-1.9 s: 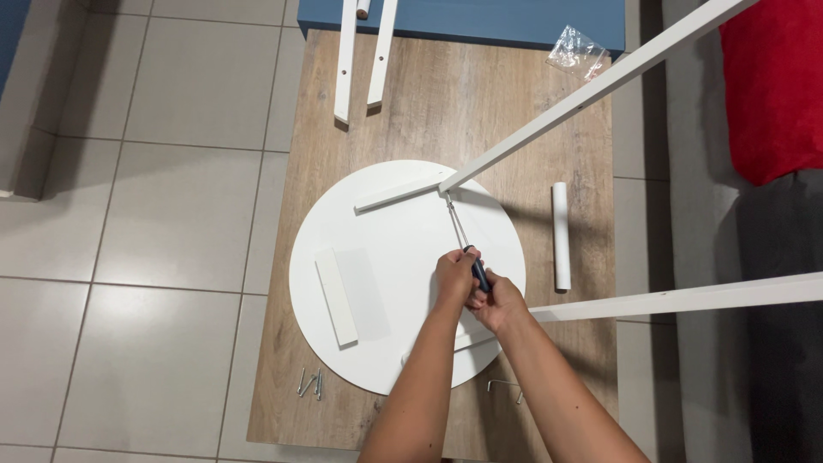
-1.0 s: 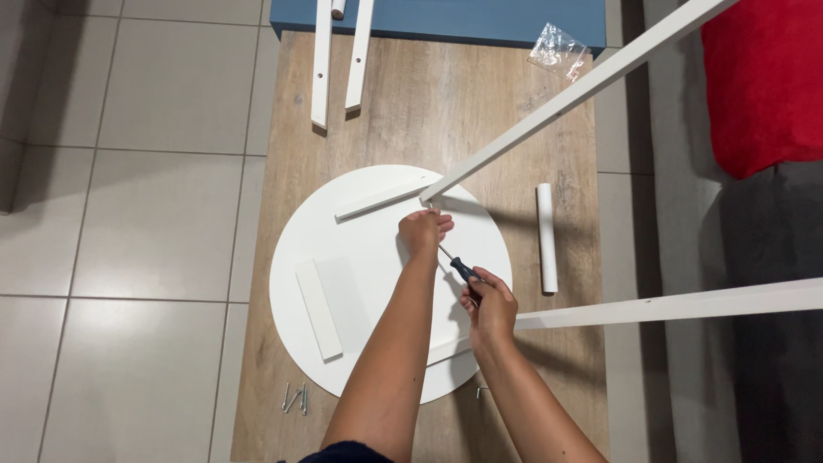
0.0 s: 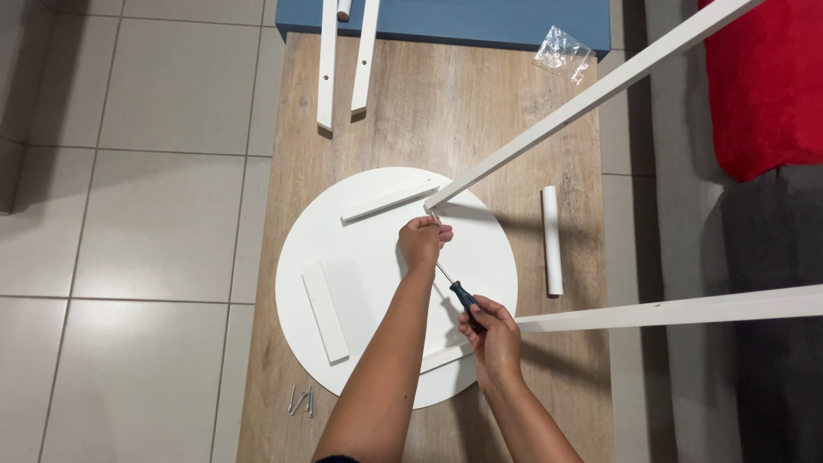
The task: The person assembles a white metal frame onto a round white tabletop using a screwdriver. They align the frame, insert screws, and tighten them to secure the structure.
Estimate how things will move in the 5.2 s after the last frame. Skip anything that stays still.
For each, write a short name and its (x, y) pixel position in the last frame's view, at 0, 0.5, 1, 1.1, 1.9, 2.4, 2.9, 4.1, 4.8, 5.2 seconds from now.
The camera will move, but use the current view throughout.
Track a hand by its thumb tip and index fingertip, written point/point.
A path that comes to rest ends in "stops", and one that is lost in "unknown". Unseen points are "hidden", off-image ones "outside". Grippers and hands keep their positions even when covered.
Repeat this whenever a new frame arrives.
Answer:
screwdriver with dark blue handle: (455, 287) (431, 280) (471, 211) (478, 206) (492, 224) (486, 228) (486, 229) (488, 227) (488, 246) (490, 245)
small silver screw: (436, 217) (389, 209) (423, 204) (429, 197) (444, 212) (439, 217) (438, 214) (439, 210) (444, 231) (448, 231)
left hand: (437, 224)/(439, 222) (392, 212)/(395, 210) (428, 215)/(427, 205) (426, 206)/(433, 200) (430, 187)/(432, 186) (431, 191)/(431, 186) (432, 168)/(424, 180) (433, 189)/(427, 189) (435, 196)/(429, 187) (424, 193)/(422, 181)
right hand: (477, 309)/(474, 300) (449, 311)/(438, 296) (436, 210)/(431, 232) (439, 204)/(434, 224) (455, 224)/(447, 240) (448, 227)/(440, 243) (449, 230)/(441, 242) (451, 225)/(442, 236) (454, 244)/(445, 256) (453, 246)/(447, 257)

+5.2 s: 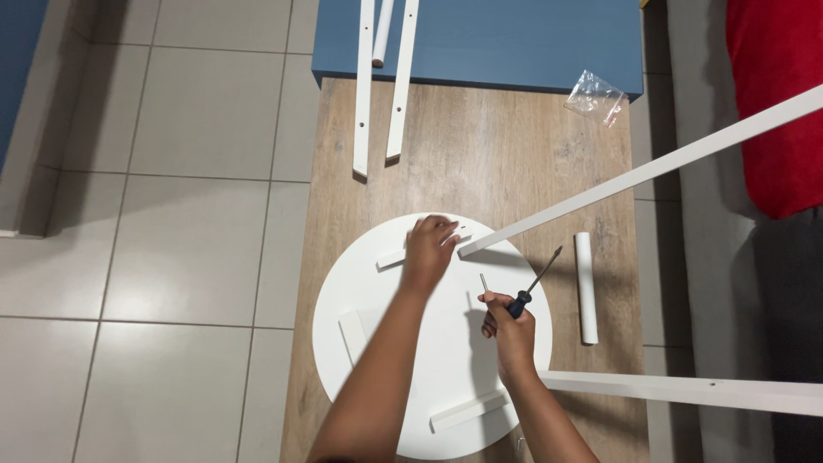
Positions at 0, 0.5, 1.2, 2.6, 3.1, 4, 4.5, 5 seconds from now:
screwdriver with dark blue handle: (525, 296) (515, 300) (519, 325) (524, 346) (522, 313) (564, 250) (566, 238) (539, 283)
small silver screw: (484, 283) (463, 286) hidden hidden hidden (542, 262) (544, 249) (549, 257)
left hand: (457, 238)/(454, 225) (462, 291)/(468, 292) (438, 226)/(438, 226) (449, 235)/(432, 217) (468, 277)/(462, 265) (485, 315)/(476, 299) (485, 312)/(478, 304) (486, 314)/(481, 304)
right hand: (487, 296)/(480, 305) (479, 301)/(476, 306) (482, 326)/(478, 331) (512, 353)/(510, 371) (502, 315)/(497, 326) (542, 263)/(551, 265) (541, 252)/(550, 256) (517, 292)/(525, 294)

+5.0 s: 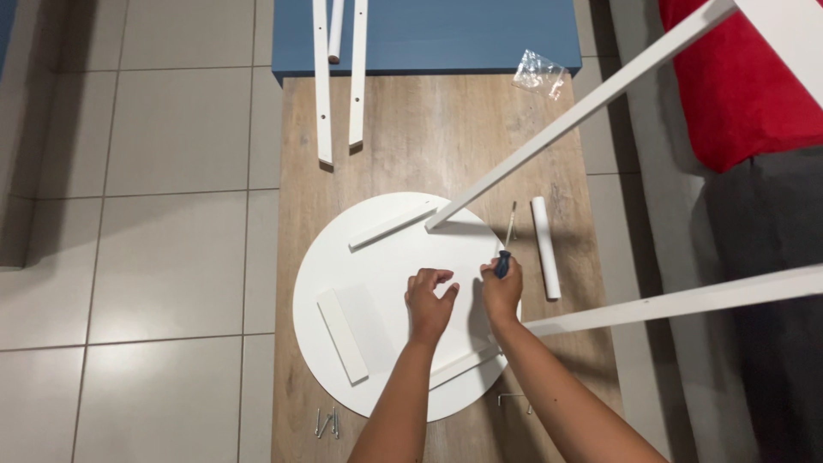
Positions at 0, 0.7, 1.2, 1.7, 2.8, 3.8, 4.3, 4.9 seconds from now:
screwdriver with dark blue handle: (504, 255) (506, 365) (624, 376) (629, 345) (562, 250) (531, 343) (532, 288) (523, 301)
round white tabletop with attached leg frame: (408, 306) (408, 306) (408, 306) (409, 313) (432, 296) (430, 298) (428, 287) (438, 289)
small silver screw: (511, 232) (554, 275) stops
left hand: (457, 288)/(450, 279) (487, 356)/(486, 328) (479, 335)/(473, 325) (348, 300)/(338, 288) (387, 337)/(378, 340) (361, 281)/(354, 283) (361, 296)/(350, 298) (377, 322)/(356, 327)
right hand: (484, 266)/(492, 267) (499, 371)/(497, 376) (601, 359)/(600, 350) (602, 322)/(605, 318) (543, 242)/(545, 260) (516, 340)/(518, 332) (516, 292)/(516, 285) (507, 301)/(512, 291)

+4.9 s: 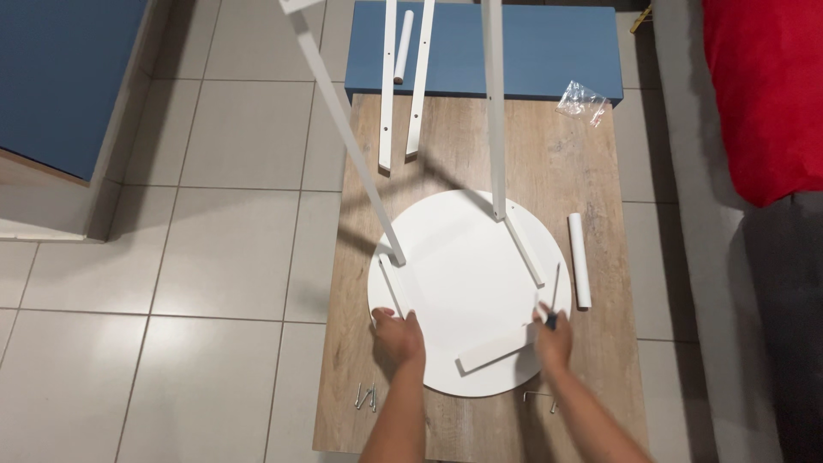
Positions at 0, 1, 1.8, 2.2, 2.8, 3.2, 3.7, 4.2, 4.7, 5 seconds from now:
screwdriver with dark blue handle: (552, 314) (507, 346) (532, 301) (546, 269) (493, 316) (469, 315) (468, 318) (456, 367) (451, 353) (448, 346)
round white tabletop with attached leg frame: (469, 292) (479, 292) (478, 271) (483, 263) stops
left hand: (411, 312)/(392, 315) (401, 246)/(394, 241) (401, 266)/(385, 269) (417, 294)/(410, 312) (422, 309)/(406, 307) (423, 325)/(417, 324) (418, 328)/(416, 327) (413, 328)/(415, 313) (421, 331)/(417, 309) (424, 328)/(421, 309)
right hand: (536, 312)/(541, 304) (487, 345)/(521, 353) (515, 309)/(546, 301) (533, 283)/(560, 257) (481, 322)/(482, 319) (458, 325)/(468, 322) (463, 322)/(466, 323) (454, 374)/(454, 359) (448, 360)/(449, 350) (447, 350)/(446, 335)

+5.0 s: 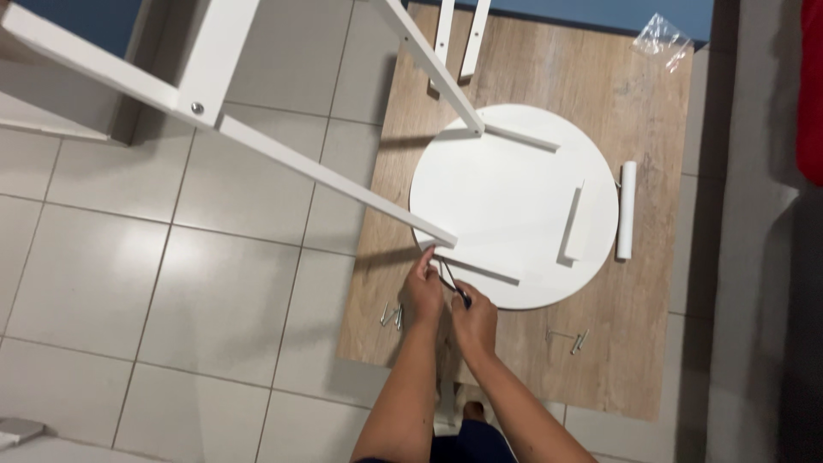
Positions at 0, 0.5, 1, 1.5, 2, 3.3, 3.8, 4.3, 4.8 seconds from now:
screwdriver with dark blue handle: (458, 289) (458, 289) (456, 287) (454, 289) (458, 291) (495, 270) (491, 273) (492, 219) (479, 194)
left hand: (433, 273)/(432, 254) (427, 259)/(427, 257) (430, 257)/(427, 258) (428, 263)/(425, 262) (431, 264)/(427, 262) (435, 267)/(437, 270) (434, 280)/(428, 279) (445, 184)/(440, 178) (455, 162)/(460, 131)
right hand: (456, 293)/(456, 279) (455, 290)/(454, 279) (454, 289)/(453, 279) (453, 292)/(452, 282) (459, 296)/(456, 286) (489, 274)/(488, 275) (484, 276)/(486, 275) (492, 240)/(490, 230) (476, 201)/(467, 205)

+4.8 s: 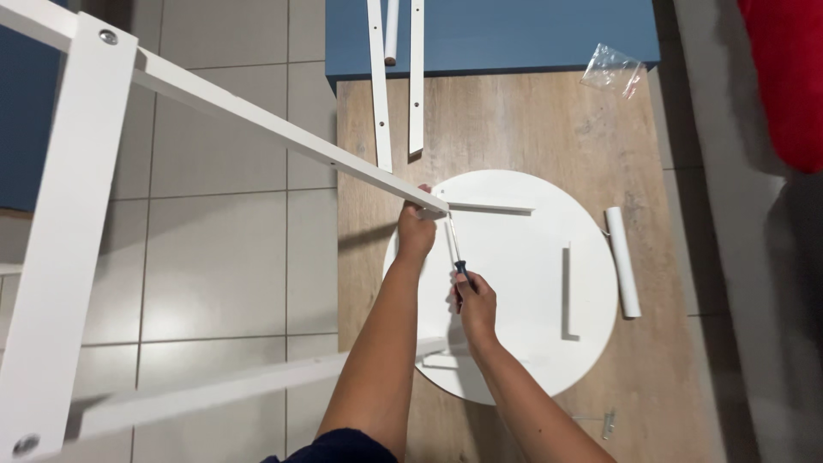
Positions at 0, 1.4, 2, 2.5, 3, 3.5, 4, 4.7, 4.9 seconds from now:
screwdriver with dark blue handle: (460, 265) (448, 245) (448, 244) (443, 241) (444, 241) (444, 239) (446, 241) (445, 235) (447, 226)
round white tabletop with attached leg frame: (500, 286) (500, 286) (500, 286) (500, 286) (500, 286) (500, 286) (500, 286) (503, 256) (503, 249)
left hand: (429, 224)/(426, 190) (435, 197)/(440, 179) (452, 245)/(448, 241) (448, 241)/(435, 239) (450, 239)/(441, 245) (445, 240)/(442, 248) (451, 242)/(445, 250) (452, 238)/(447, 245) (453, 229)/(446, 237)
right hand: (459, 274)/(450, 278) (449, 253)/(438, 256) (450, 259)/(450, 250) (454, 263)/(447, 279) (448, 270)/(448, 272) (455, 268)/(454, 267) (448, 262)/(442, 274) (452, 271)/(438, 269) (454, 260)/(441, 258)

